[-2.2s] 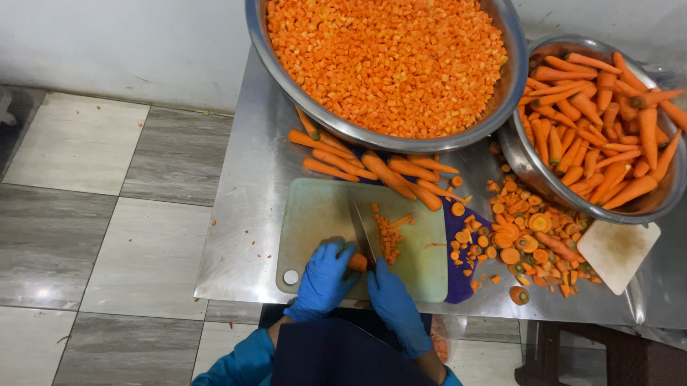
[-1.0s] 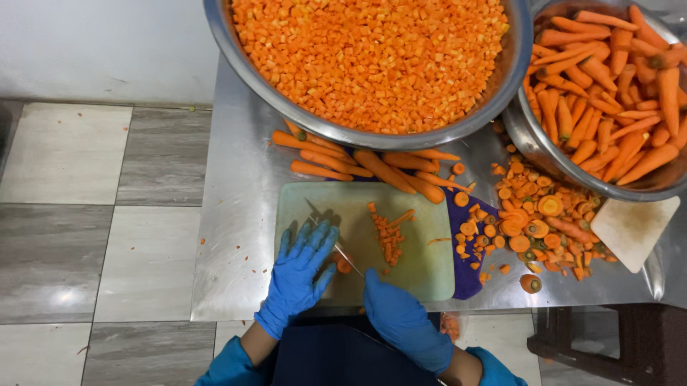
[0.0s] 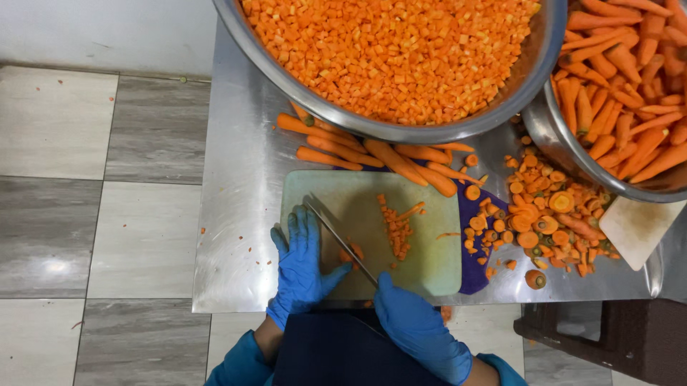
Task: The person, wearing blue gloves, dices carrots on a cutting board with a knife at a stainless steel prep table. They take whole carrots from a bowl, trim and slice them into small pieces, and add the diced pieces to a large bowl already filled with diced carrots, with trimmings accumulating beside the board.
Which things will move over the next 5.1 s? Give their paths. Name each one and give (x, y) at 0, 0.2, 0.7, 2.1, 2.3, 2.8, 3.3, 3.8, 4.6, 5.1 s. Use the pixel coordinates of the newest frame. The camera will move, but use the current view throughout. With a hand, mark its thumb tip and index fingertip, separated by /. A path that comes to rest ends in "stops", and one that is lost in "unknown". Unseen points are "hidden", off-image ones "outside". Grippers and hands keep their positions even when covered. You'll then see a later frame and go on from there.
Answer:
kitchen knife: (345, 246) (342, 248) (340, 234) (339, 240) (335, 219) (368, 226) (351, 238) (329, 241) (358, 229) (346, 226)
left hand: (350, 266)/(311, 213) (351, 268)/(311, 215) (354, 268)/(308, 214) (354, 268)/(318, 214) (359, 271)/(357, 230) (330, 254)/(347, 244) (333, 261)/(314, 221) (335, 270)/(309, 216) (338, 270)/(336, 253) (339, 266)/(338, 252)
right hand: (378, 300)/(382, 275) (378, 303)/(381, 279) (370, 283)/(375, 261) (366, 287)/(373, 264) (369, 279)/(375, 265) (385, 266)/(391, 253) (383, 284)/(385, 263) (363, 282)/(366, 265) (373, 275)/(382, 259) (368, 271)/(371, 249)

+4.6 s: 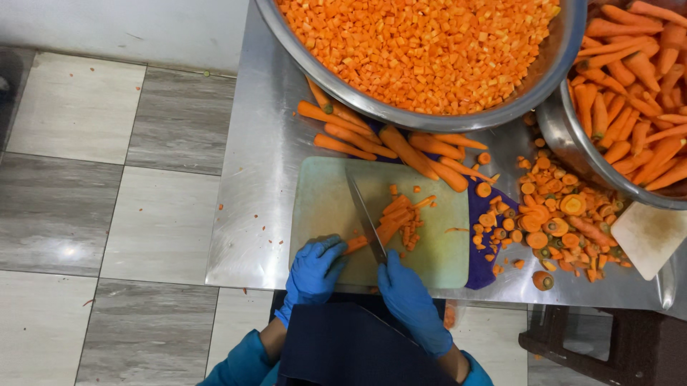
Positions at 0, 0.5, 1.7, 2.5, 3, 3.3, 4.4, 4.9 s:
kitchen knife: (368, 224) (356, 219) (346, 231) (331, 226) (363, 220) (353, 240) (341, 245) (361, 227)
flat carrot slice: (389, 228) (389, 228) (389, 228) (395, 241) (348, 248) (351, 250) stops
left hand: (347, 261)/(346, 243) (347, 256)/(347, 243) (348, 264)/(337, 248) (381, 243)/(387, 227) (331, 255)/(359, 228) (317, 251)/(334, 213) (307, 255)/(322, 223) (342, 255)/(341, 223)
right hand: (380, 269)/(390, 255) (375, 265)/(379, 243) (364, 274)/(373, 255) (348, 273)/(353, 273) (380, 259)/(388, 245) (385, 277)/(386, 256) (378, 284)/(377, 261) (382, 263)/(386, 251)

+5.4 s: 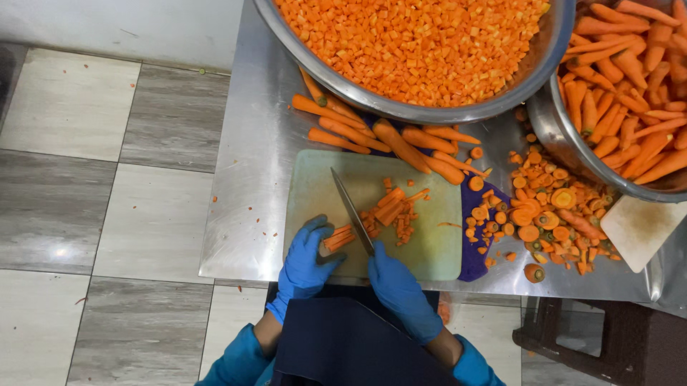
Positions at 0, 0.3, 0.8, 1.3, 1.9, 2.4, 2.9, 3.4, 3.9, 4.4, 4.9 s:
kitchen knife: (355, 219) (353, 217) (338, 213) (333, 217) (332, 217) (328, 211) (321, 209) (371, 205) (347, 235) (344, 239) (342, 241)
flat carrot slice: (389, 211) (389, 211) (389, 211) (389, 211) (389, 211) (389, 211) (393, 204) (350, 241) stops
left hand: (339, 257)/(329, 233) (331, 258)/(326, 245) (336, 257)/(328, 246) (341, 258)/(326, 244) (339, 257)/(324, 242) (337, 249)/(324, 234) (391, 224)/(397, 195) (350, 241)/(364, 218) (321, 245)/(332, 210) (313, 250)/(327, 216) (310, 253)/(324, 219)
right hand: (367, 258)/(376, 238) (365, 262)/(374, 239) (354, 254)/(362, 240) (354, 262)/(362, 242) (351, 260)/(359, 241) (344, 252)/(353, 244) (334, 254)/(341, 254) (379, 239)/(388, 230) (380, 269)/(377, 246) stops

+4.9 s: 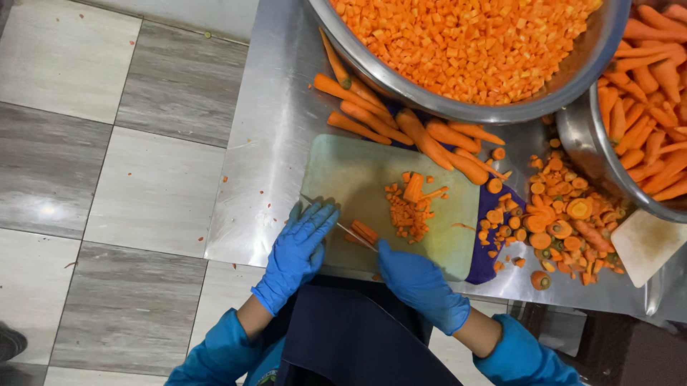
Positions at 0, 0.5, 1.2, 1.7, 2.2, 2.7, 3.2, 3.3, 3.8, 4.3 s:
kitchen knife: (349, 231) (376, 213) (370, 200) (362, 200) (355, 209) (351, 200) (351, 229) (372, 222) (387, 200) (361, 225)
flat carrot slice: (413, 187) (413, 187) (413, 187) (413, 187) (413, 187) (413, 187) (413, 187) (414, 183) (390, 217) (369, 234)
left hand: (318, 240)/(336, 208) (348, 244)/(353, 216) (357, 241)/(350, 219) (359, 245)/(352, 221) (354, 248)/(347, 222) (356, 243)/(350, 221) (380, 209)/(377, 174) (415, 202)/(407, 164) (380, 218)/(400, 202) (343, 234)/(350, 193)
right hand: (383, 266)/(382, 242) (393, 251)/(398, 238) (378, 240)/(386, 234) (375, 243)/(383, 231) (369, 249)/(382, 230) (364, 243)/(373, 226) (356, 252)/(364, 243) (368, 242)/(376, 234) (392, 235)/(398, 230) (395, 260)/(394, 244)

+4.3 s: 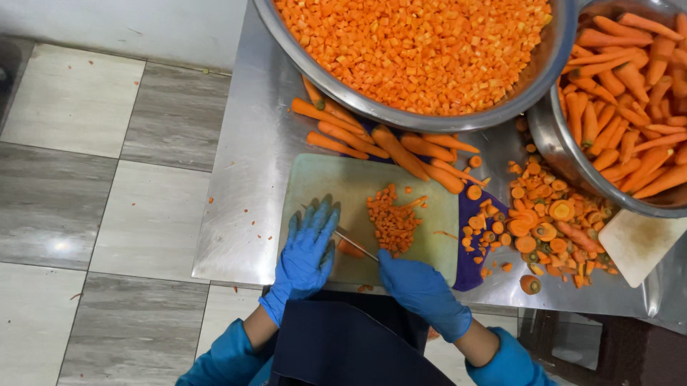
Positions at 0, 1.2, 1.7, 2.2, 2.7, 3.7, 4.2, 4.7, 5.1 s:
kitchen knife: (350, 240) (336, 242) (383, 228) (351, 215) (349, 216) (339, 219) (378, 223) (379, 213) (341, 246)
left hand: (330, 249)/(333, 208) (320, 259)/(326, 214) (352, 254)/(354, 232) (345, 256)/(340, 239) (347, 256)/(337, 241) (347, 254)/(335, 240) (361, 297)/(372, 288) (330, 274)/(335, 265) (322, 231)/(327, 221)
right hand: (385, 273)/(384, 257) (371, 281)/(377, 261) (396, 271)/(401, 261) (363, 259)/(370, 240) (362, 258)/(369, 247) (357, 258)/(364, 245) (388, 258)/(395, 247) (382, 242)/(391, 237) (376, 283)/(379, 269)

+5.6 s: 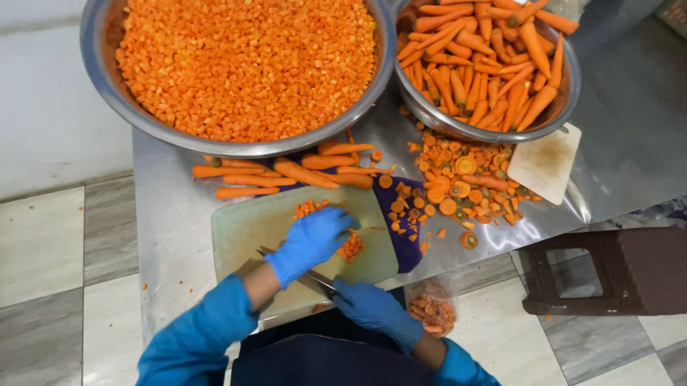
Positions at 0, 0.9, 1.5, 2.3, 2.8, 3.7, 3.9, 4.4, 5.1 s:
kitchen knife: (307, 278) (318, 254) (320, 226) (302, 229) (318, 221) (299, 229) (374, 190) (309, 245) (313, 236)
whole carrot: (352, 180) (352, 180) (286, 234) (291, 257) (286, 253) (271, 273) (279, 271) (292, 270) (296, 271)
left hand: (349, 235)/(354, 222) (371, 187)/(391, 169) (298, 242)/(289, 217) (303, 264)/(295, 242) (300, 259)/(289, 236) (270, 289)/(261, 270) (281, 287)/(269, 269) (299, 281)/(288, 265) (307, 276)/(298, 256)
right hand: (334, 300)/(339, 292) (339, 280)/(340, 269) (322, 254)/(333, 232) (316, 262)/(320, 239) (328, 243)/(333, 227) (313, 254)/(320, 237) (378, 230)/(387, 215) (335, 283)/(336, 252) (334, 271)/(333, 242)

